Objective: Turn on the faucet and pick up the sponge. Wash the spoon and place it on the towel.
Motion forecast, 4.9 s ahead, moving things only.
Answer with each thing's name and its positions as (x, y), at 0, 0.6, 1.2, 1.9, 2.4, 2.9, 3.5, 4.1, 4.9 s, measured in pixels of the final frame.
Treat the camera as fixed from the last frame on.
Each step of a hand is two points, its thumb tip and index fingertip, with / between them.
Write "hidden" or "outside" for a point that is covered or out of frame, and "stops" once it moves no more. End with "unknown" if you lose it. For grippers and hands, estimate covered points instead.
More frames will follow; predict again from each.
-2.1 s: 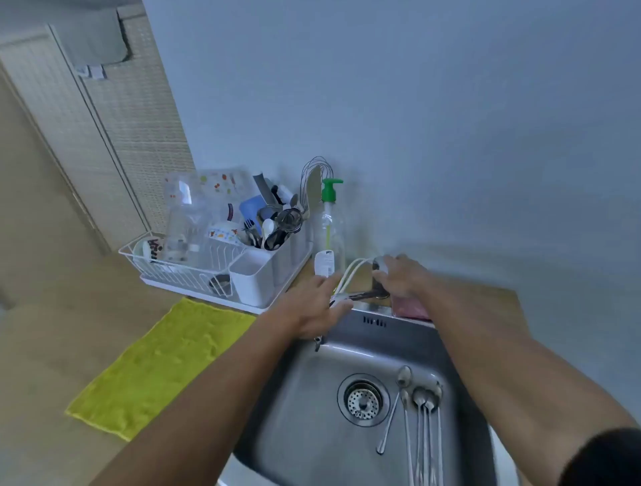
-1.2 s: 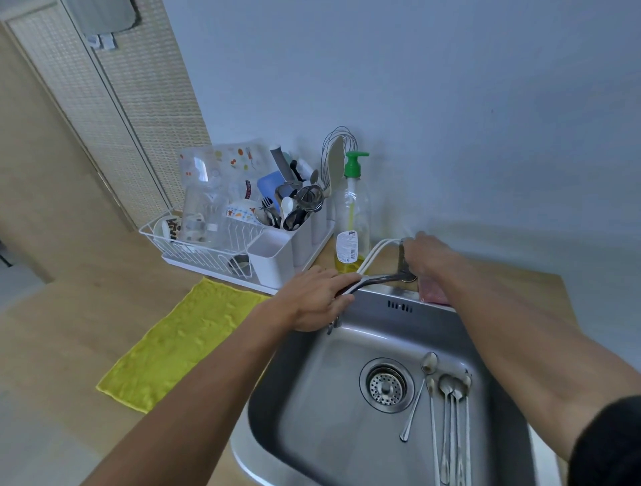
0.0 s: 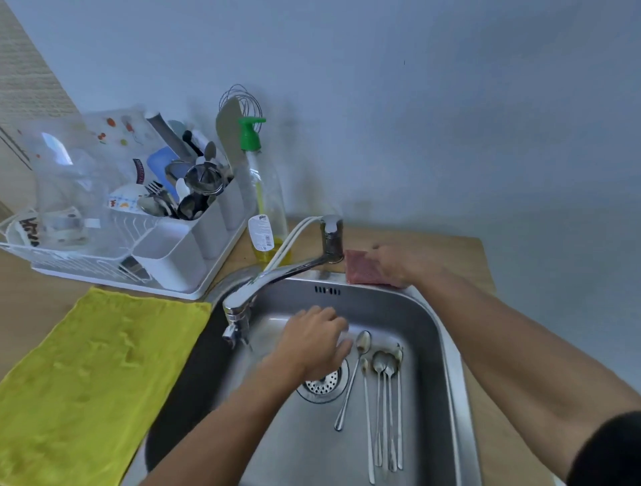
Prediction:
pink sponge: (367, 269) (379, 274) (408, 269) (346, 356) (274, 384) (252, 378) (259, 378) (256, 363) (260, 393)
long metal spoon: (352, 380) (352, 380) (340, 381) (298, 411) (260, 420) (252, 425) (246, 428) (240, 417) (260, 422)
left hand: (352, 335)/(345, 324) (350, 378)/(340, 375) (335, 384)/(338, 393) (299, 418)/(303, 418) (263, 425)/(265, 424) (255, 423)/(257, 424) (253, 426)/(252, 431) (244, 417)/(247, 423) (259, 352)/(260, 362)
right hand: (368, 260)/(369, 264) (377, 269)/(375, 268) (417, 257)/(399, 257) (363, 333)/(347, 341) (281, 363)/(274, 365) (263, 359)/(248, 370) (266, 362)/(257, 366) (264, 350)/(252, 356) (256, 374)/(251, 383)

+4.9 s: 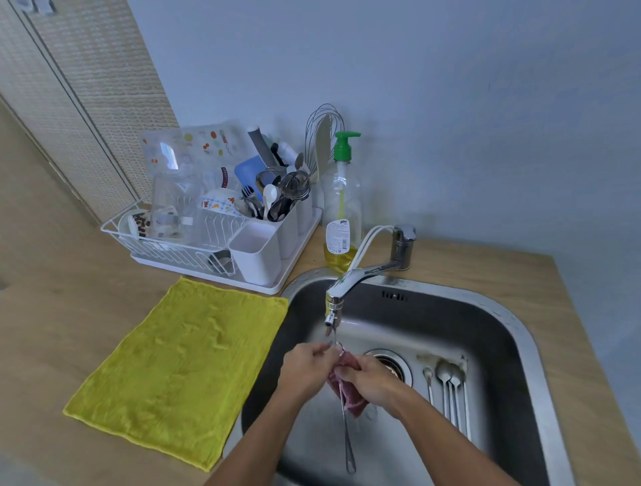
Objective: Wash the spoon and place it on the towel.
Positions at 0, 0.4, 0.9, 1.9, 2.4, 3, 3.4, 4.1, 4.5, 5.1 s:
pink sponge: (348, 382) (348, 394) (342, 384) (395, 390) (392, 387) (390, 376) (390, 376) (389, 372) (385, 374) (409, 380)
long metal spoon: (344, 411) (344, 389) (333, 348) (343, 412) (336, 395) (314, 368) (320, 374) (275, 348) (229, 360) (238, 352)
left hand: (341, 345)/(339, 355) (331, 331)/(337, 346) (318, 301)/(326, 301) (341, 353)/(349, 357) (338, 345)/(346, 351) (313, 332)/(312, 335) (316, 335)/(315, 336) (279, 299)/(278, 297) (254, 313)/(250, 315) (311, 319)/(300, 332)
right hand: (335, 366)/(330, 374) (340, 384)/(334, 384) (336, 381)/(330, 372) (387, 387)/(377, 380) (385, 382)/(379, 376) (382, 352)/(378, 358) (383, 352)/(377, 358) (389, 353)/(383, 362) (384, 355)/(381, 362) (409, 360)/(404, 363)

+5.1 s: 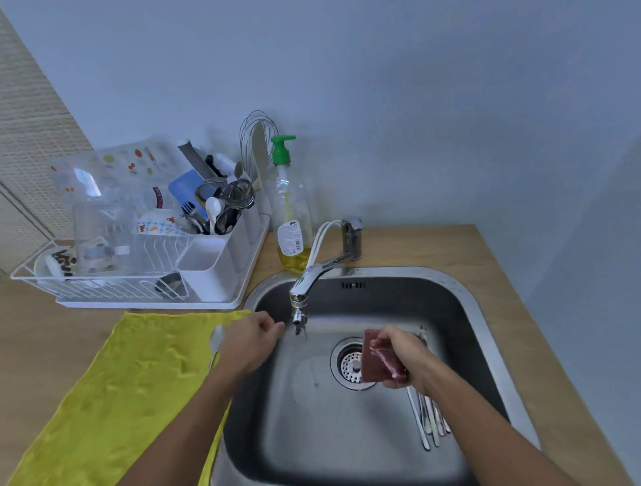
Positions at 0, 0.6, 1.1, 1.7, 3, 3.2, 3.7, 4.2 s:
pink sponge: (381, 358) (446, 351) (470, 348) (457, 343) (318, 365) (316, 364) stops
thin small-bowled metal spoon: (414, 405) (414, 405) (414, 405) (390, 385) (317, 417) (316, 419) (308, 411) (311, 398)
left hand: (278, 324)/(270, 339) (390, 365)/(385, 373) (408, 383)/(395, 382) (382, 376)/(388, 382) (317, 396)/(319, 396) (316, 397)/(321, 398) (309, 393)/(314, 395) (312, 393)/(314, 399)
right hand: (377, 339)/(373, 344) (446, 333)/(435, 340) (470, 329)/(454, 333) (457, 327)/(448, 332) (310, 358)/(303, 358) (312, 359)/(302, 356) (305, 345)/(301, 350) (304, 355)/(301, 357)

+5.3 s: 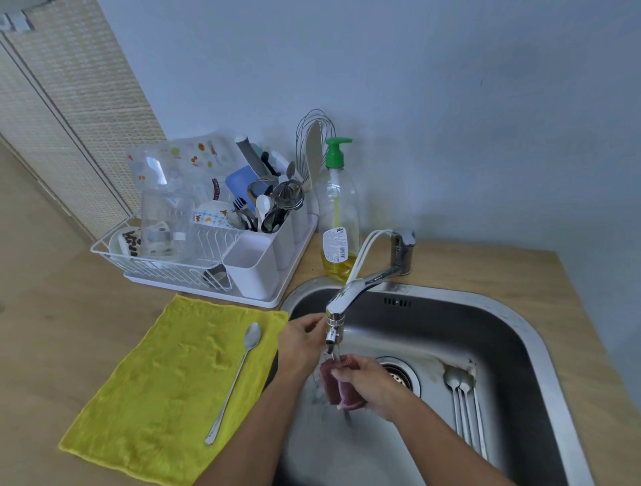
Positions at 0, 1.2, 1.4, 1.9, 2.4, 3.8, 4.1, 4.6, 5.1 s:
pink sponge: (342, 383) (389, 397) (388, 396) (391, 382) (388, 374) (394, 365) (452, 368) (503, 382) (516, 383)
thin small-bowled metal spoon: (337, 373) (345, 423) (350, 421) (323, 389) (312, 393) (218, 375) stops
long metal spoon: (457, 411) (457, 411) (457, 411) (457, 411) (457, 411) (457, 411) (457, 411) (457, 411) (486, 423)
left hand: (327, 324)/(337, 326) (344, 360)/(350, 364) (333, 365)/(341, 355) (302, 340)/(302, 342) (300, 334)/(302, 331) (275, 312)/(269, 326) (369, 351)/(361, 362) (452, 412)/(434, 415) (450, 417)/(449, 426)
right hand: (332, 376)/(329, 370) (383, 392)/(374, 382) (382, 391)/(375, 382) (386, 375)/(378, 366) (386, 357)/(380, 359) (400, 343)/(393, 347) (454, 350)/(443, 350) (505, 365)/(490, 361) (518, 368)/(504, 367)

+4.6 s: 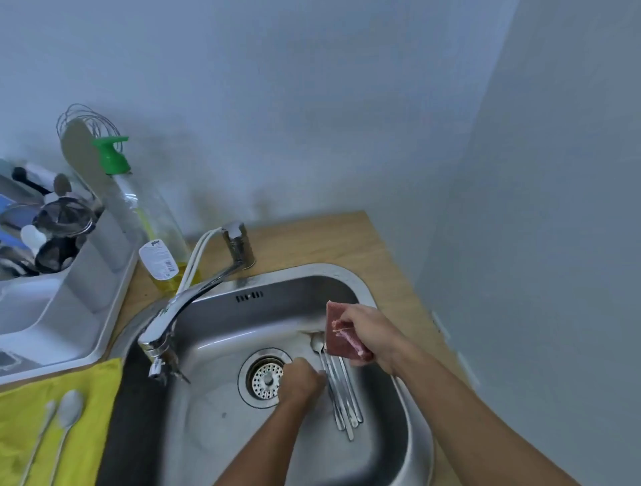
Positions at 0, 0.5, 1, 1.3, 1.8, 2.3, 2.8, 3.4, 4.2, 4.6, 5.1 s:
pink sponge: (345, 332) (353, 328) (324, 344) (282, 365) (205, 400) (205, 406) (200, 399) (207, 405) (215, 419) (216, 413) (264, 418)
long metal spoon: (330, 383) (328, 378) (283, 392) (251, 418) (214, 448) (197, 456) (186, 469) (199, 445) (203, 428) (182, 386) (192, 408)
left hand: (324, 373)/(312, 384) (324, 378)/(324, 387) (282, 390)/(289, 395) (250, 413)/(254, 418) (218, 437)/(221, 437) (202, 443)/(205, 444) (192, 454)/(198, 459) (204, 435)/(202, 444) (190, 365)/(195, 384) (161, 329)/(173, 331) (172, 364)/(183, 347)
right hand: (342, 317)/(333, 319) (351, 315)/(343, 319) (319, 330)/(311, 332) (274, 348)/(268, 354) (203, 388)/(207, 406) (193, 388)/(187, 396) (196, 380)/(196, 392) (197, 395)/(193, 399) (205, 409)/(195, 411) (208, 410)/(200, 405) (261, 416)/(253, 418)

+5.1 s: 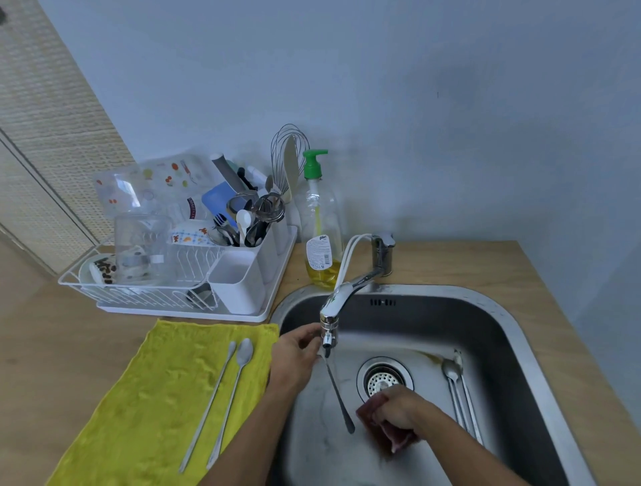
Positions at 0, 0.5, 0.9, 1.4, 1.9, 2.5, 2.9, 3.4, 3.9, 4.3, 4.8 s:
pink sponge: (385, 421) (385, 390) (390, 379) (386, 370) (381, 366) (371, 371) (381, 370) (461, 374) (506, 378) (512, 377) (512, 376)
long metal spoon: (335, 385) (336, 412) (333, 406) (323, 399) (285, 381) (192, 401) stops
long metal spoon: (454, 403) (454, 403) (454, 403) (454, 403) (454, 403) (454, 403) (454, 403) (454, 403) (454, 403) (496, 429) (473, 418)
left hand: (317, 342)/(328, 330) (339, 364)/(342, 356) (305, 356)/(311, 346) (299, 349)/(300, 348) (257, 325)/(261, 322) (211, 341)/(212, 341) (229, 325)/(228, 336) (380, 369)/(372, 383) (461, 414)/(445, 419) (462, 420)/(457, 426) (444, 398)/(451, 416)
right hand: (383, 418)/(373, 417) (380, 385)/(373, 380) (387, 371)/(380, 367) (382, 352)/(376, 356) (380, 354)/(375, 355) (375, 354)/(370, 361) (385, 352)/(381, 359) (462, 353)/(452, 359) (509, 359)/(488, 359) (518, 363)/(494, 363) (515, 359)/(501, 362)

